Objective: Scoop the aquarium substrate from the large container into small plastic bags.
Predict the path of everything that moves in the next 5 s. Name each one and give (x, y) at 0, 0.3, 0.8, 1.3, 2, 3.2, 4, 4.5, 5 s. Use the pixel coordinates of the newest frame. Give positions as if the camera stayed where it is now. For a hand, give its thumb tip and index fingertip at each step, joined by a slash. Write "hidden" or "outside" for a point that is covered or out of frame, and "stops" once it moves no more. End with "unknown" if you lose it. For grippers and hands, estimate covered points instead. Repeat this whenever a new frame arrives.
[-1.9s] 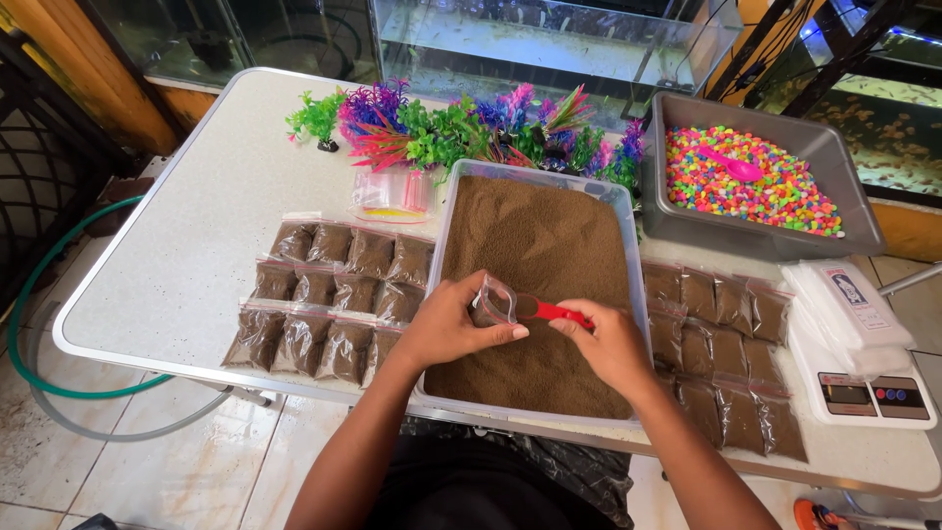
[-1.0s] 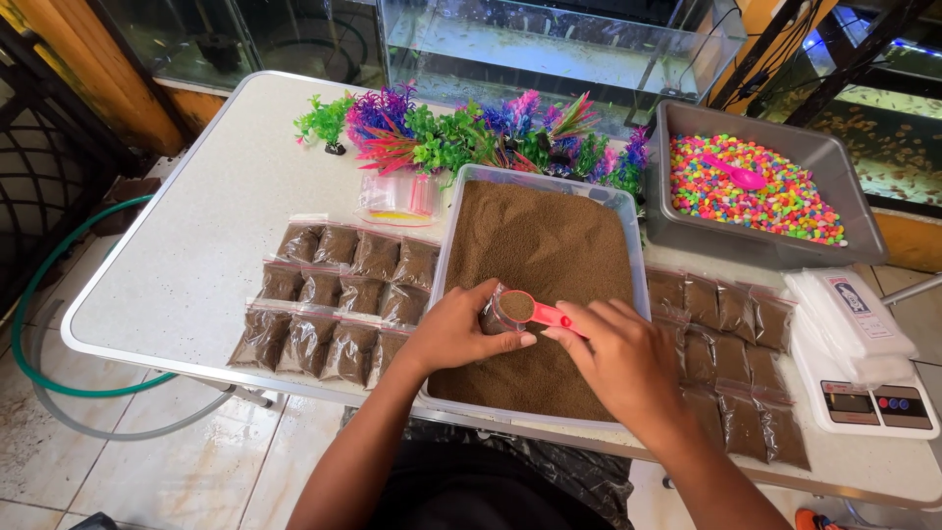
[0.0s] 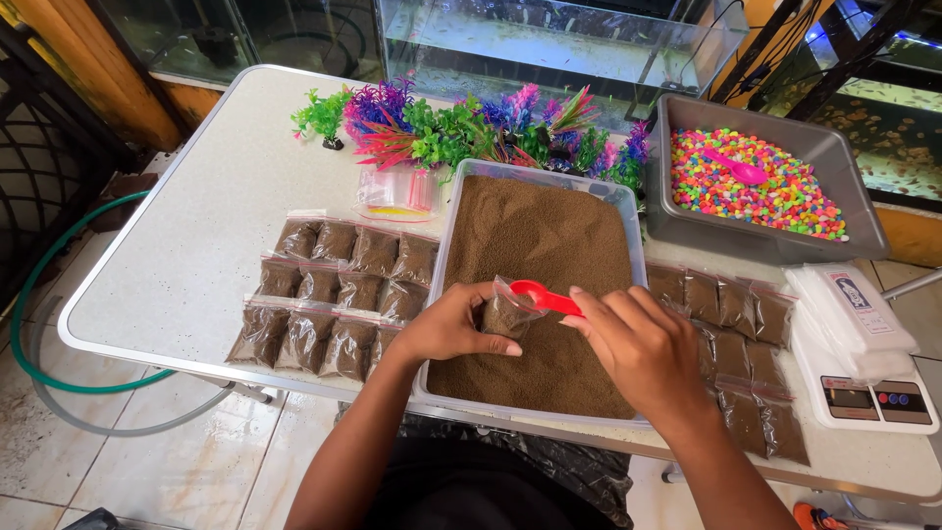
red plastic scoop: (553, 302) (604, 301) (618, 354) (612, 394) (632, 411) stops
small zip bag of brown substrate: (509, 309) (508, 303) (505, 302) (508, 304) (504, 315) (506, 339) (511, 348) stops
left hand: (518, 355)/(532, 303) (518, 343)/(528, 306) (516, 337)/(526, 304) (518, 340)/(526, 310) (517, 352)/(525, 316) (516, 324)/(518, 323) (521, 341)/(523, 335) stops
right hand: (577, 320)/(574, 296) (620, 324)/(624, 294) (629, 373)/(637, 356) (619, 407)/(639, 419) (530, 327)/(525, 315) (526, 332)/(524, 325) (529, 341)/(530, 337) stops

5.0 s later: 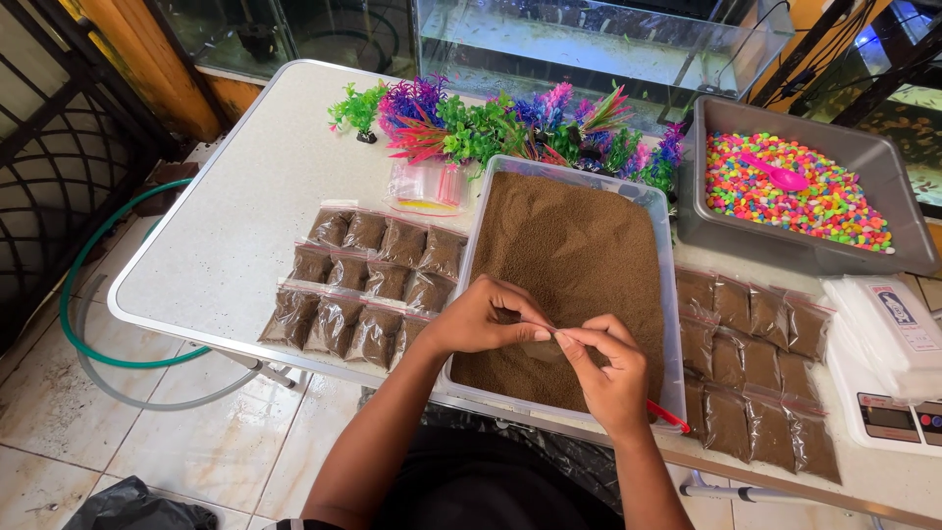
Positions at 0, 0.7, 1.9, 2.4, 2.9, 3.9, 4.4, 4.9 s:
small zip bag of brown substrate: (539, 344) (538, 344) (555, 325) (554, 315) (555, 309) (551, 326) (549, 317) (551, 311)
left hand: (550, 339)/(551, 334) (550, 334)/(552, 334) (548, 358)/(566, 309) (549, 350)/(558, 317) (555, 349)/(522, 337) (554, 339)/(521, 343) (555, 339)/(529, 341) (556, 360)/(532, 337)
right hand: (560, 336)/(558, 333) (554, 336)/(555, 328) (583, 333)/(573, 332) (553, 346)/(563, 321) (548, 349)/(559, 333) (569, 333)/(569, 343) (545, 347)/(554, 331) (554, 341)/(564, 316)

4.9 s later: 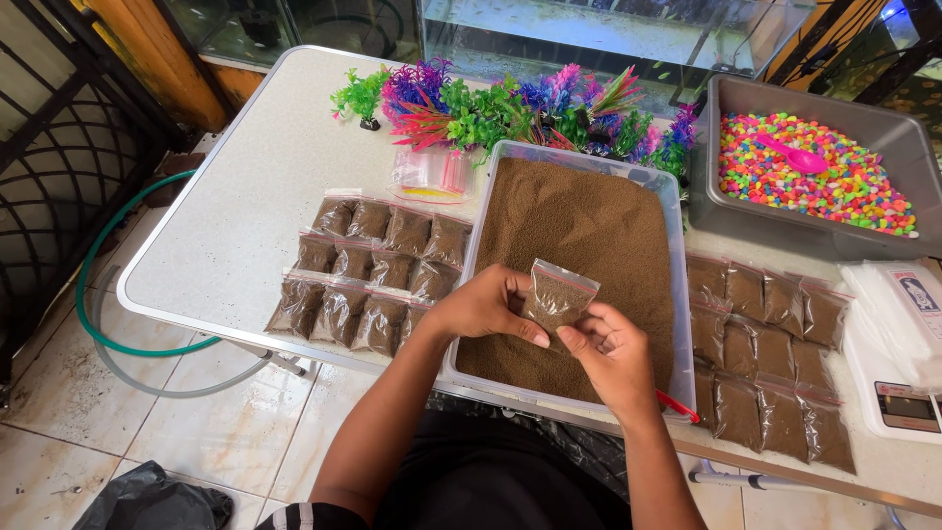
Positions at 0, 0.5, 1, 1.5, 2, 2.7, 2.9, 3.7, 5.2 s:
small zip bag of brown substrate: (558, 300) (556, 288) (384, 201) (378, 215) (382, 223) hidden hidden (375, 227) (375, 227)
left hand: (563, 350)/(538, 327) (557, 313)/(559, 296) (394, 207)/(379, 192) (386, 226)/(372, 207) (386, 219)/(383, 203) (428, 203)/(437, 189) (435, 199)/(440, 172) (433, 183)/(437, 183) (570, 319)/(577, 307)
right hand: (561, 330)/(571, 305) (558, 336)/(575, 300) (568, 334)/(576, 303) (568, 331)/(574, 303) (569, 332)/(574, 305) (568, 332)/(571, 309) (569, 331)/(571, 309) (570, 333)/(573, 311) (575, 330)/(569, 334)

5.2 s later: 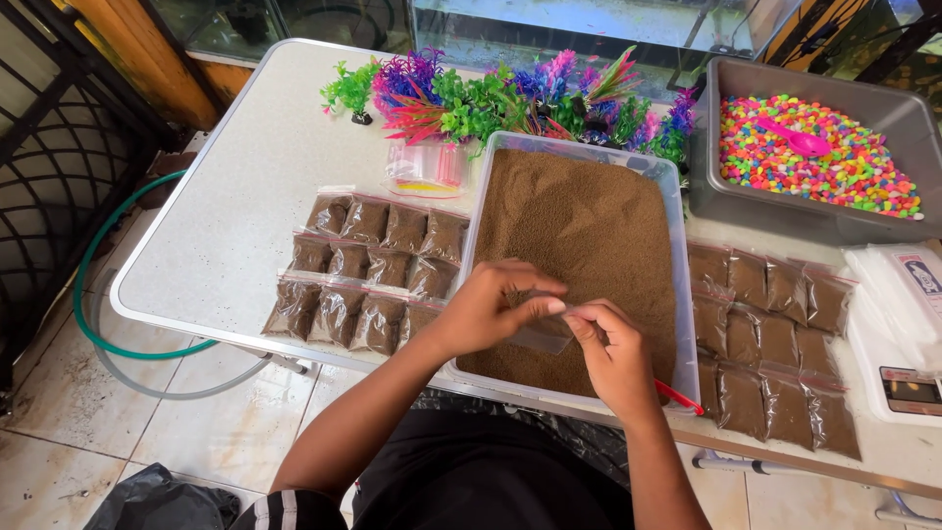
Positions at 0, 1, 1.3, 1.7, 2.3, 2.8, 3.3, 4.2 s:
empty clear zip bag: (542, 327) (561, 318) (564, 315) (559, 292) (541, 287) (532, 280) (534, 283) (542, 291)
left hand: (563, 305)/(570, 293) (541, 318)/(548, 318) (543, 325)/(546, 318) (539, 334)/(540, 328) (541, 343)/(542, 334) (547, 341)/(542, 329) (547, 343)/(547, 336) (547, 341)/(548, 336)
right hand: (569, 316)/(563, 320) (556, 320)/(582, 305) (547, 320)/(569, 316) (538, 325)/(569, 336) (530, 338)/(547, 329) (549, 337)/(544, 318) (554, 334)/(550, 328) (558, 334)/(556, 335)

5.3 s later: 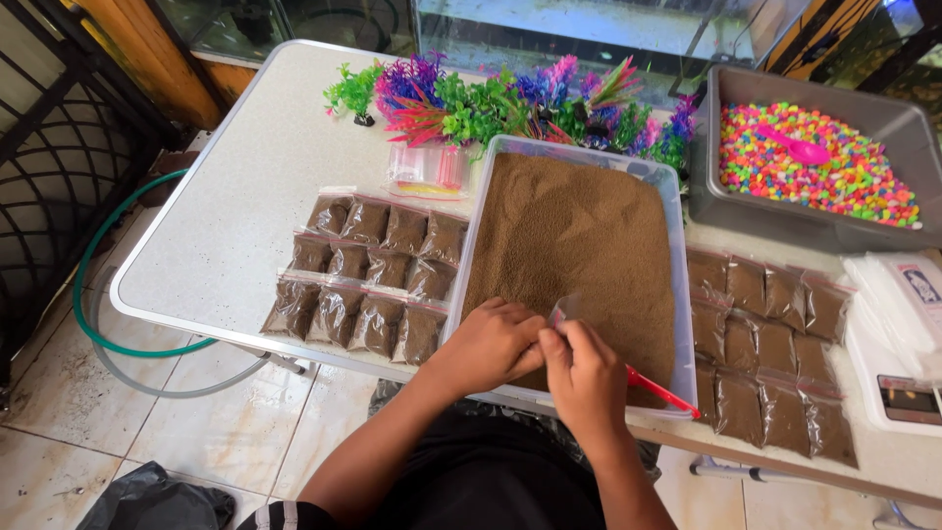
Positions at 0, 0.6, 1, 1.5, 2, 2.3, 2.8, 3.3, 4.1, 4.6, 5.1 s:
empty clear zip bag: (561, 314) (563, 321) (563, 337) (562, 336) (546, 361) (563, 346) (565, 325) (539, 308) (552, 310) (562, 333) (543, 335)
left hand: (555, 348)/(534, 341) (541, 340)/(529, 340) (544, 346)/(531, 349) (563, 360)/(536, 360) (539, 347)/(522, 371) (555, 350)/(524, 363) (542, 347)/(532, 350) (559, 354)/(540, 353) (550, 309)/(497, 288) (588, 322)/(571, 277) (562, 301)/(584, 308)
right hand: (548, 334)/(556, 342) (559, 336)/(563, 352) (562, 344)/(565, 365) (557, 350)/(558, 365) (568, 361)/(558, 373) (563, 359)/(569, 379) (573, 350)/(567, 352) (563, 350)/(561, 345) (559, 337)/(571, 290) (562, 366)/(549, 367) (544, 360)/(537, 360)

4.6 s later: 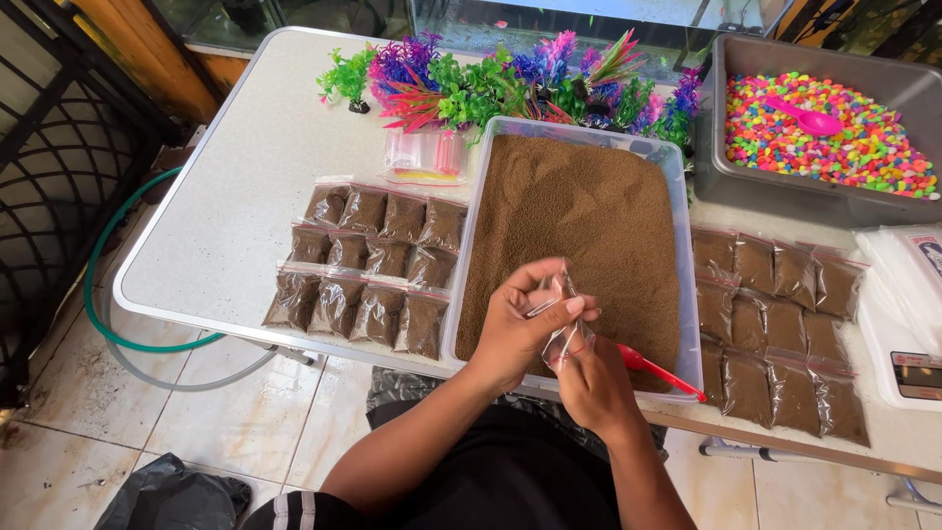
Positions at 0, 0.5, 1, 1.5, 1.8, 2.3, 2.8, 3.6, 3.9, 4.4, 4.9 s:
red plastic scoop: (655, 371) (655, 371) (655, 371) (655, 371) (655, 371) (655, 371) (655, 371) (655, 371) (655, 371) (647, 368) (625, 339)
empty clear zip bag: (559, 319) (540, 322) (530, 313) (540, 307) (549, 336) (532, 334) (526, 336) (529, 334) (530, 331) (522, 308) (519, 303)
left hand: (584, 308)/(567, 262) (557, 287)/(581, 293) (528, 284)/(530, 277) (528, 266)/(534, 275) (530, 385)/(587, 294) (536, 380)/(559, 315) (541, 374)/(554, 312) (540, 376)/(552, 308) (540, 374)/(552, 308) (538, 353)/(545, 280) (539, 344)/(543, 273)
right hand: (561, 352)/(548, 354) (542, 348)/(535, 347) (534, 339)/(529, 293) (550, 338)/(535, 288) (534, 346)/(531, 322) (525, 331)/(522, 334) (545, 324)/(535, 335) (535, 351)/(536, 314) (536, 345)/(536, 309) (643, 377)/(657, 356) (647, 357)/(651, 352)

